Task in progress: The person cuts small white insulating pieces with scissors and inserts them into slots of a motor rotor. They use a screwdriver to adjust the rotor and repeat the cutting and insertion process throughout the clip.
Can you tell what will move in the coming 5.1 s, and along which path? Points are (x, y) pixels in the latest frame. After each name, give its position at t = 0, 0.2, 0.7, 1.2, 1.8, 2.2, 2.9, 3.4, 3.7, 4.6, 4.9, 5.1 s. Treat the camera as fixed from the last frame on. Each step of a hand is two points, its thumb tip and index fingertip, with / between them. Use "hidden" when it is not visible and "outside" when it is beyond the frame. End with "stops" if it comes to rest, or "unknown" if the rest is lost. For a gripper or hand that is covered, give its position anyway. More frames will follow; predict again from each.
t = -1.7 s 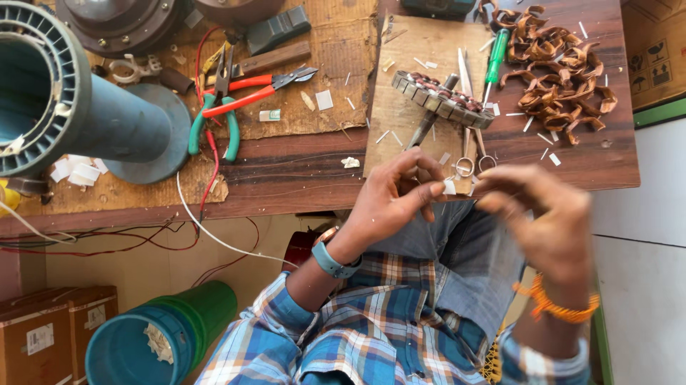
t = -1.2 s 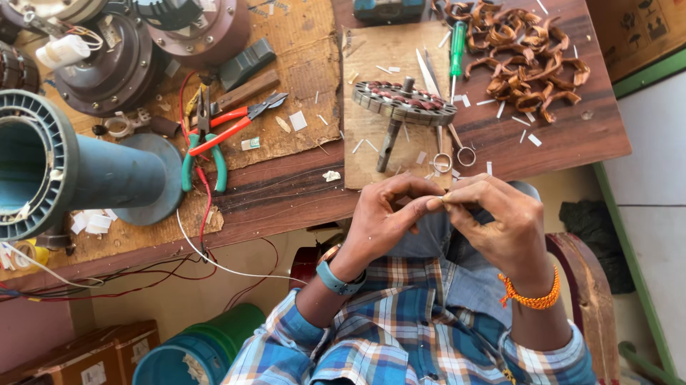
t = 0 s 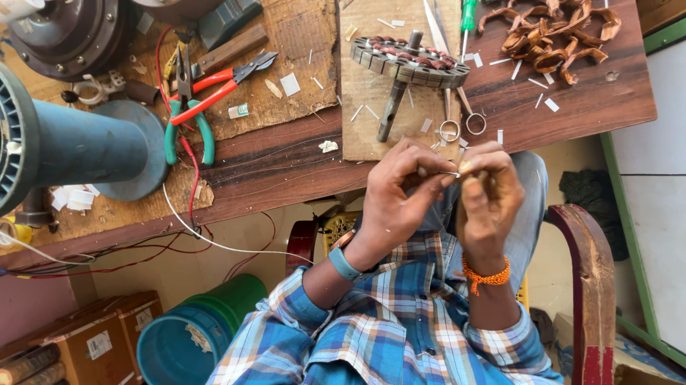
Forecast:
slotted motor rotor with shaft: (409, 62) (409, 62) (409, 62) (409, 62) (409, 62) (409, 62) (409, 62) (409, 62) (409, 62) (412, 49) (410, 80) (408, 95)
small white insulating piece: (453, 174) (464, 173) (455, 181) (458, 193) (461, 187) (449, 183) (448, 187) (470, 201) (482, 209) (506, 226) (527, 210) (492, 154)
left hand: (451, 179)/(451, 167) (455, 179)/(456, 165) (450, 186)/(450, 171) (449, 195)/(448, 188) (456, 190)/(454, 176) (445, 182)/(443, 174) (438, 214)/(432, 202) (454, 217)/(452, 193) unknown
right hand: (471, 187)/(469, 171) (473, 173)/(488, 159) (455, 178)/(468, 177) (458, 188)/(474, 186) (464, 180)/(471, 177) (448, 188)/(460, 172) (455, 191)/(448, 184) (466, 195)/(462, 190) (489, 209)/(486, 205) (509, 230)/(513, 205) (529, 211)/(534, 200) (495, 145)/(503, 144)

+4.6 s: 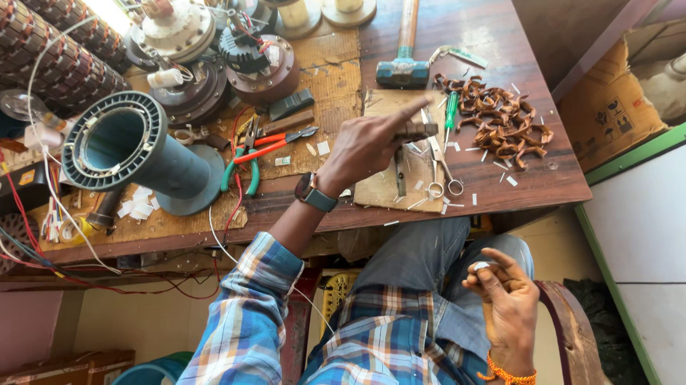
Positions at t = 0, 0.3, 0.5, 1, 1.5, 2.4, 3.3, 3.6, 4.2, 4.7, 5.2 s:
slotted motor rotor with shaft: (409, 129) (406, 145) (403, 152) (400, 141) (401, 142) (390, 139) (387, 149) (389, 155) (396, 151) (404, 146) (405, 145)
small white insulating piece: (480, 266) (487, 236) (456, 187) (422, 177) (423, 171) hidden hidden hidden (411, 166) (412, 144) (406, 144)
left hand: (402, 137)/(424, 99) (399, 155)/(396, 93) (401, 160)/(396, 99) (388, 148)/(394, 112) (393, 141)/(397, 115) (366, 148)/(378, 125) (379, 150)/(373, 110) (382, 152)/(383, 119) (392, 153)/(392, 135) (399, 150)/(389, 132) (399, 152)/(383, 140)
right hand: (483, 268)/(486, 250) (488, 236)/(491, 229) (457, 181)/(462, 180) (406, 158)/(408, 154) (404, 155)/(407, 152) (386, 153)/(390, 154) (394, 165)/(399, 163) (391, 172)/(392, 173) (414, 158)/(421, 157) (417, 144)/(418, 141) (411, 145)/(415, 137)

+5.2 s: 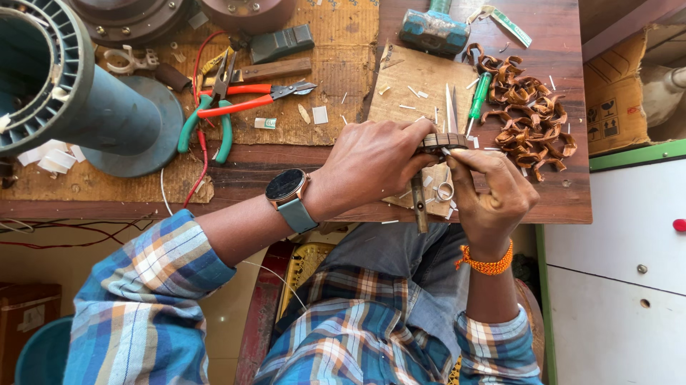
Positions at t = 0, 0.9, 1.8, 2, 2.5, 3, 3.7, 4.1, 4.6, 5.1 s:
slotted motor rotor with shaft: (434, 144) (440, 147) (435, 148) (431, 148) (441, 139) (438, 143) (420, 172) (418, 172) (406, 170) (401, 182)
left hand: (432, 160)/(414, 138) (435, 162)/(418, 143) (422, 161)/(420, 141) (419, 160)/(428, 130) (433, 156)/(428, 133) (422, 159)/(425, 134) (418, 192)/(419, 152) (414, 186)/(407, 160) (408, 190)/(401, 157) (386, 193)/(396, 163)
right hand: (450, 153)/(461, 148) (450, 165)/(451, 154) (456, 178)/(444, 157) (455, 173)/(444, 148) (459, 166)/(455, 147) (451, 170)/(450, 152) (423, 184)/(431, 152) (420, 186)/(426, 154) (418, 183)/(418, 142) (418, 189)/(417, 144)

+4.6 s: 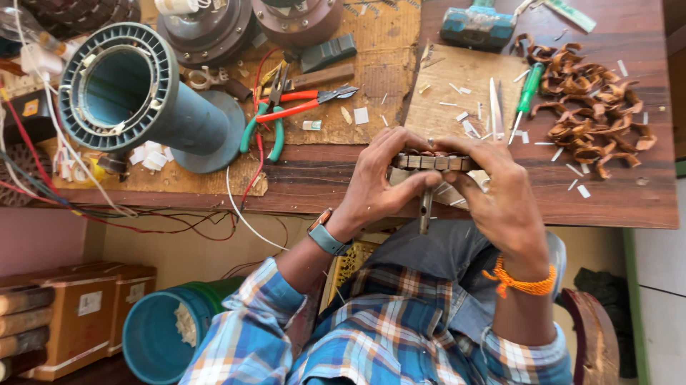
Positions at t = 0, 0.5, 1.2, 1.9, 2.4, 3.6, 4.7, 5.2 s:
slotted motor rotor with shaft: (433, 161) (428, 173) (437, 181) (429, 175) (426, 166) (450, 124) stops
green-handled screwdriver: (526, 98) (526, 98) (526, 98) (526, 98) (526, 98) (526, 98) (550, 119) (529, 98)
left hand: (434, 180)/(427, 149) (415, 185)/(422, 155) (430, 192)/(425, 162) (428, 189)/(425, 169) (424, 186)/(427, 168) (437, 145)/(451, 93) (452, 140)/(460, 102) (453, 136)/(458, 92)
right hand: (447, 175)/(445, 134) (446, 180)/(443, 136) (447, 193)/(446, 165) (444, 194)/(450, 154) (437, 187)/(449, 143) (529, 89)/(532, 81) (518, 119)/(616, 75) (499, 110)/(565, 63)

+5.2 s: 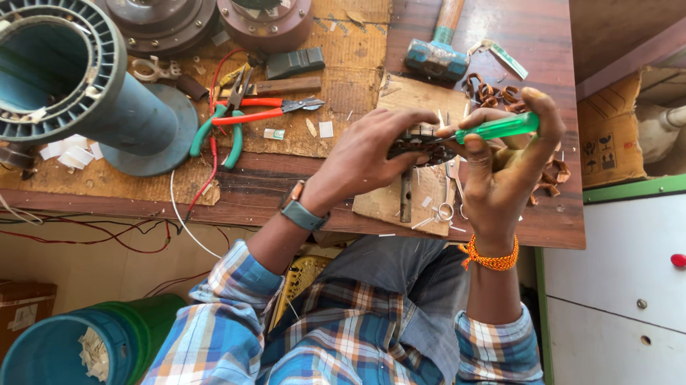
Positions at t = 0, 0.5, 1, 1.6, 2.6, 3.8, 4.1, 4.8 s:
slotted motor rotor with shaft: (420, 147) (411, 139) (404, 146) (404, 147) (411, 152) (426, 142) (418, 139) (418, 139)
green-handled screwdriver: (485, 130) (473, 147) (499, 149) (491, 160) (476, 146) (435, 114) stops
small white insulating piece: (326, 129) (326, 129) (326, 129) (326, 129) (326, 129) (326, 129) (326, 129) (328, 201)
left hand: (420, 158)/(428, 118) (413, 153)/(417, 121) (402, 158)/(410, 125) (407, 160)/(415, 128) (410, 152)/(421, 123) (420, 160)/(438, 130) (349, 139)/(336, 98) (336, 249)/(316, 214)
right hand: (467, 139)/(525, 104) (455, 151)/(519, 123) (491, 152)/(559, 135) (483, 159)/(538, 145) (458, 141)/(506, 130) (495, 140)/(495, 121) (502, 182)/(495, 178) (464, 229)/(472, 209)

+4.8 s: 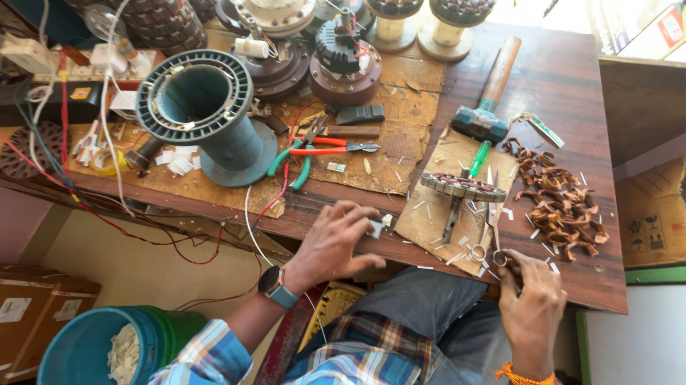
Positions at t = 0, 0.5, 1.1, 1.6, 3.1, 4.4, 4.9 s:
steel scissors: (492, 214) (493, 216) (496, 220) (503, 234) (492, 326) (445, 284) (447, 276)
small white insulating piece: (375, 228) hidden hidden hidden (430, 323) (442, 262) (443, 264)
left hand: (381, 265)/(368, 233) (365, 250)/(363, 243) (373, 238)/(374, 230) (375, 227)/(386, 219) (413, 333)/(420, 321) (445, 254)/(441, 256) (451, 254)/(449, 257)
right hand: (500, 269)/(509, 251) (499, 259)/(515, 249) (506, 263)/(522, 258) (498, 288)/(528, 264) (452, 375)/(455, 347) (438, 353)/(429, 313) (435, 350)/(433, 334)

